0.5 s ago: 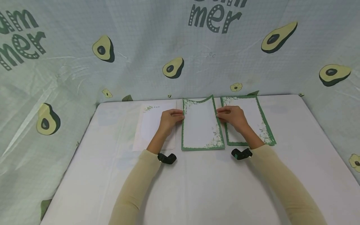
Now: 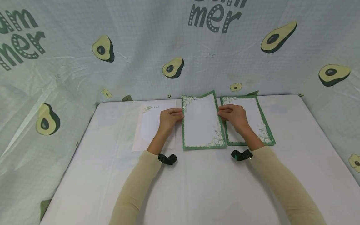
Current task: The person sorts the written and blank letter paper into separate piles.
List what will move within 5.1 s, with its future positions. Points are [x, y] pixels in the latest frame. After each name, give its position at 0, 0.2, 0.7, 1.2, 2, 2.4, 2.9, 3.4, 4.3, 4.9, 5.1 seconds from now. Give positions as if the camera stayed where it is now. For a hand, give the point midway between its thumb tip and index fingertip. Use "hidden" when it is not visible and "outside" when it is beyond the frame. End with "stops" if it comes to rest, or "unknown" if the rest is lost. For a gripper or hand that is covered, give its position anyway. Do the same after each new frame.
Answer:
green-bordered letter paper: [202, 121] [202, 120] [202, 119] [204, 119] [210, 119] [216, 120] [223, 120] [230, 118] [242, 116] [248, 114] [248, 114]
left hand: [181, 113] [181, 112] [181, 112] [183, 110] [189, 110] [194, 111] [199, 112] [206, 110] [217, 110] [222, 108] [223, 108]
right hand: [216, 110] [217, 110] [217, 109] [219, 109] [227, 110] [233, 112] [240, 114] [248, 111] [261, 109] [267, 105] [267, 104]

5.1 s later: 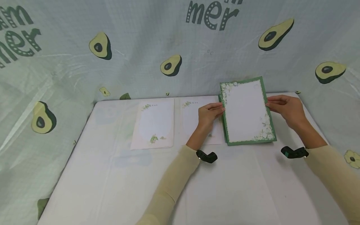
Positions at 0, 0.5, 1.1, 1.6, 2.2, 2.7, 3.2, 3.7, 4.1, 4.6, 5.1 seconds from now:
green-bordered letter paper: [246, 111] [247, 110] [245, 111] [245, 112] [244, 114] [243, 116] stops
left hand: [221, 106] [222, 106] [221, 107] [221, 106] [220, 106] [220, 108] [219, 110] [217, 109] [202, 107] [188, 108] [178, 111]
right hand: [265, 102] [266, 102] [263, 103] [262, 104] [258, 105] [258, 107] [257, 109] [260, 109] [254, 109] [233, 113] [222, 113]

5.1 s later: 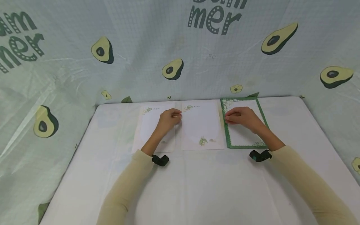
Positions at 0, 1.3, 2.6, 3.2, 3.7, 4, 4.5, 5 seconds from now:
pale pink letter paper: [201, 124] [201, 124] [202, 115] [200, 115] [200, 115] [198, 114] [194, 117] [184, 120]
left hand: [179, 115] [180, 119] [179, 111] [178, 109] [177, 109] [176, 109] [171, 111] [161, 116]
right hand: [224, 117] [218, 118] [218, 109] [217, 109] [218, 110] [217, 110] [211, 112] [202, 114]

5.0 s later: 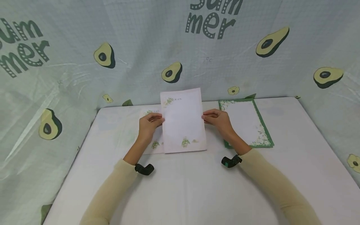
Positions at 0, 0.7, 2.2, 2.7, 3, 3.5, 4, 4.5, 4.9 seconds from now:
pale pink letter paper: [183, 121] [172, 122] [153, 124] [154, 124] [154, 124] [154, 126] stops
left hand: [161, 117] [150, 118] [133, 118] [134, 118] [134, 118] [136, 119] stops
right hand: [200, 115] [189, 117] [169, 120] [170, 119] [170, 119] stops

